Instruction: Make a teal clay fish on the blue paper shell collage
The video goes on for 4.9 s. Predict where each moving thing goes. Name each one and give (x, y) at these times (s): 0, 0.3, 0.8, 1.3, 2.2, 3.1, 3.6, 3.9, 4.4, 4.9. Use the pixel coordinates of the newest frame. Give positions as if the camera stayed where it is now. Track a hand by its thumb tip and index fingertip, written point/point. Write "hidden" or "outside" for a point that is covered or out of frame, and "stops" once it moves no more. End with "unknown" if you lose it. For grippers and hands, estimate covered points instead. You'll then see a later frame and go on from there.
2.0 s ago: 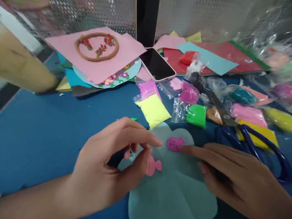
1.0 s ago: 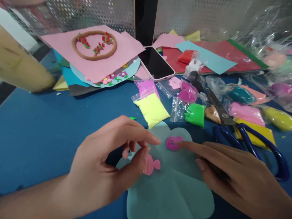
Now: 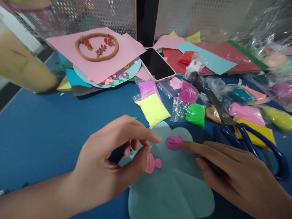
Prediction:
small piece of green clay: (135, 118) (135, 118) (133, 119) (132, 119) (146, 132) (149, 137) (146, 134) (144, 131) (146, 130) (146, 129)
left hand: (141, 143)/(157, 143) (144, 144)/(159, 144) (135, 131)/(148, 131) (130, 120)/(133, 113) (144, 136)/(145, 133) (146, 141)/(149, 138) (142, 135)/(148, 134) (142, 134)/(146, 132) (142, 131)/(146, 130) (142, 131)/(146, 129)
right hand: (199, 159)/(181, 149) (199, 160)/(180, 149) (198, 161)/(179, 150) (212, 154)/(190, 144) (161, 138)/(153, 133) (163, 139)/(157, 140) (170, 135)/(165, 137) (171, 133)/(166, 132) (186, 132)/(183, 132) (188, 150)/(185, 154)

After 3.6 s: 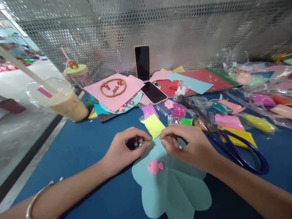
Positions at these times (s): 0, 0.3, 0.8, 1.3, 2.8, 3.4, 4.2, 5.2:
right hand: (166, 141)/(163, 142) (167, 140)/(163, 139) (175, 138)/(174, 138) (182, 152)/(180, 155) (182, 150)/(176, 154) (184, 149)/(178, 155) (184, 149)/(178, 156) (185, 149)/(181, 156)

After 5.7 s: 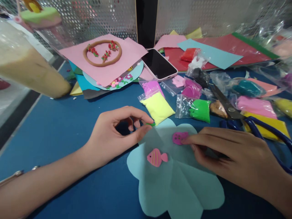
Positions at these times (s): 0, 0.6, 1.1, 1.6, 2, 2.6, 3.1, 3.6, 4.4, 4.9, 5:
small piece of green clay: (152, 125) (152, 124) (152, 125) (152, 125) (152, 124) (156, 132) (155, 134) (155, 133) (154, 129) (153, 127) (153, 127)
left hand: (151, 127)/(153, 126) (151, 127)/(153, 126) (149, 127)/(150, 125) (151, 127)/(152, 125) (150, 127)/(152, 125) (153, 133)/(154, 132) (154, 137)/(155, 133) (154, 136)/(154, 133) (151, 132)/(151, 130) stops
right hand: (199, 140)/(189, 147) (198, 140)/(187, 146) (201, 150)/(186, 148) (201, 148)/(186, 147) (201, 148)/(187, 147) (176, 134)/(169, 132) (166, 136)/(161, 135) (168, 135)/(162, 136) (174, 133)/(170, 137) (181, 123)/(174, 125) (181, 121)/(176, 125)

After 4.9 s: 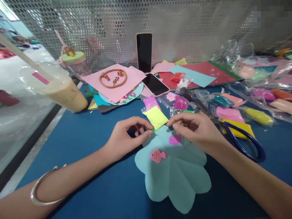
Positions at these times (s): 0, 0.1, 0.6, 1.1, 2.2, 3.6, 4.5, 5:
small piece of green clay: (153, 130) (153, 129) (153, 132) (154, 136) (147, 129) stops
left hand: (151, 132)/(152, 130) (151, 132)/(152, 131) (150, 132)/(158, 131) (158, 138)/(160, 136) (149, 131)/(152, 132) (148, 128)/(151, 129) stops
right hand: (173, 126)/(168, 128) (172, 125)/(169, 128) (160, 138)/(159, 139) (163, 140)/(161, 144) (164, 138)/(158, 138) (183, 145)/(179, 145) (189, 145)/(177, 139) (196, 155)/(176, 142)

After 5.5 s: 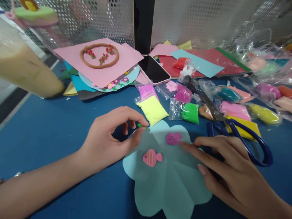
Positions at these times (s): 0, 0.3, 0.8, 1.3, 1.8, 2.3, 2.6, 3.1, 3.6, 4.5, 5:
small piece of green clay: (140, 125) (140, 126) (139, 125) (139, 126) (139, 125) (138, 126) (139, 128) (143, 132) (143, 131) (147, 137) (148, 135)
left hand: (140, 127)/(146, 128) (139, 126)/(146, 128) (139, 125)/(146, 128) (140, 127)/(146, 128) (137, 126)/(146, 129) (140, 128)/(146, 131) (139, 129)/(146, 131) (141, 134)/(146, 132) (142, 133)/(146, 132) (149, 138)/(148, 138) (147, 137)/(148, 135)
right hand: (202, 162)/(182, 146) (203, 161)/(183, 149) (201, 158)/(180, 147) (200, 158)/(179, 146) (199, 159)/(177, 145) (196, 158)/(176, 145) (198, 157)/(179, 144) (201, 161)/(184, 147) (195, 158)/(177, 147) (160, 140)/(157, 136) (158, 138)/(156, 136)

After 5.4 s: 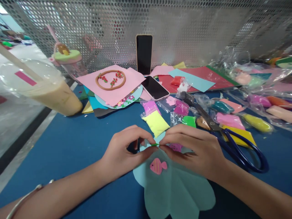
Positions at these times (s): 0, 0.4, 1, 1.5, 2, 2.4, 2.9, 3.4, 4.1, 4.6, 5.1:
small piece of green clay: (155, 145) (153, 143) (151, 141) stops
left hand: (155, 147)/(154, 145) (154, 143)/(153, 144) (152, 141)/(152, 142) (150, 141)/(150, 142) (150, 142)/(150, 143) (151, 141)/(151, 141) stops
right hand: (165, 145)/(162, 147) (169, 143)/(167, 146) (180, 135)/(182, 137) (189, 133)/(188, 138) (189, 139)/(189, 139) (186, 140)/(186, 141) (180, 144)/(175, 145) (181, 143)/(175, 146) (185, 143)/(177, 145) stops

